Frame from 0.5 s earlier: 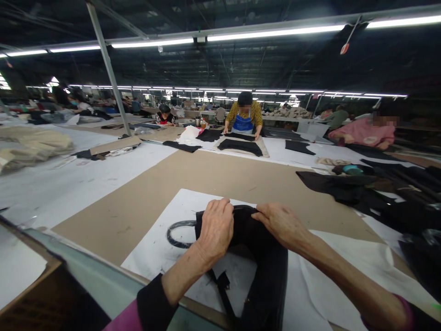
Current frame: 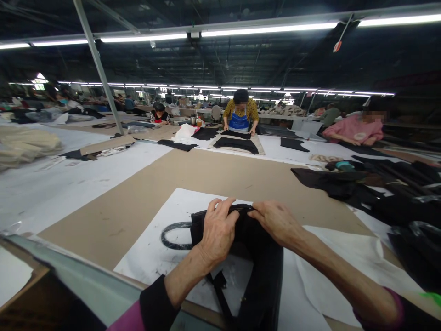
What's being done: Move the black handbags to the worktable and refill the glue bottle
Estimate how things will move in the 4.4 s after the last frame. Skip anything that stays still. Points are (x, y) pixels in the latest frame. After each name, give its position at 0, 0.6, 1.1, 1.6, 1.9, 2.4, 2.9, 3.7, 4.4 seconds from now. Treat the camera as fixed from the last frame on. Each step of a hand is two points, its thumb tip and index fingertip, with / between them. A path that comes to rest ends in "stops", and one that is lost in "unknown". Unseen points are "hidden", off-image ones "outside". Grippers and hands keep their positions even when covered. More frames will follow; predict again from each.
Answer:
left hand: (233, 214)/(238, 217) (235, 209)/(237, 212) (231, 207)/(232, 212) (230, 206)/(231, 210) (230, 206)/(230, 210) (229, 204)/(233, 201) (214, 217)/(214, 212) (214, 212)/(216, 212) (202, 219)/(205, 223)
right hand: (251, 211)/(256, 218) (251, 216)/(254, 212) (246, 208)/(246, 209) (246, 206)/(247, 211) (244, 208)/(248, 211) (237, 204)/(244, 212) (237, 204)/(244, 211) (219, 207)/(226, 216) (211, 212)/(218, 221)

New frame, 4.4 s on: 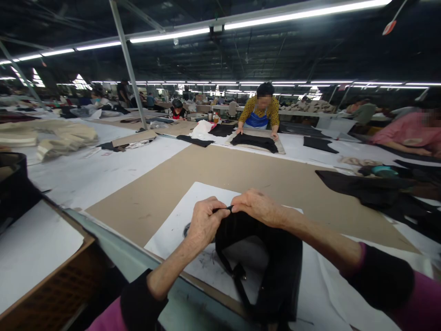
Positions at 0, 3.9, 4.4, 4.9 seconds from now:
left hand: (225, 211)/(228, 216) outside outside outside

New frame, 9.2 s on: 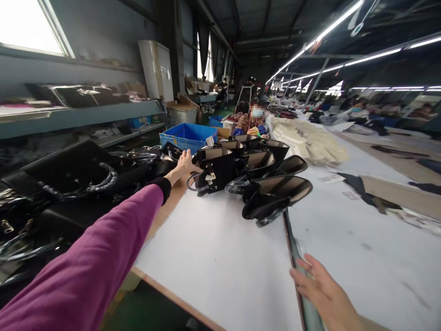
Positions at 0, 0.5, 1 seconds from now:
black handbag: (276, 197) (276, 193) (286, 197)
left hand: (201, 173)/(193, 153) (199, 166)/(197, 158) (218, 172)/(213, 177)
right hand: (295, 265)/(304, 255) (264, 200)/(271, 202) (283, 211)/(287, 220)

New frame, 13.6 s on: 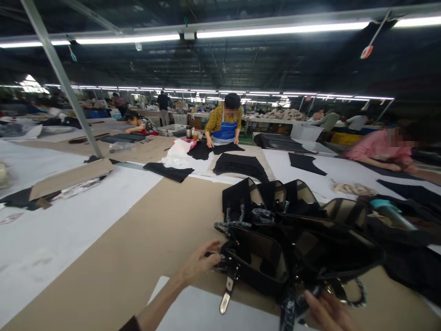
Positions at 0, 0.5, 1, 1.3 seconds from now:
black handbag: (256, 262) (253, 254) (266, 195) (264, 195)
black handbag: hidden (352, 235) (328, 181) (331, 200)
left hand: (217, 256)/(219, 240) (235, 252)/(234, 250) (258, 194)/(256, 199) (258, 197)/(258, 200)

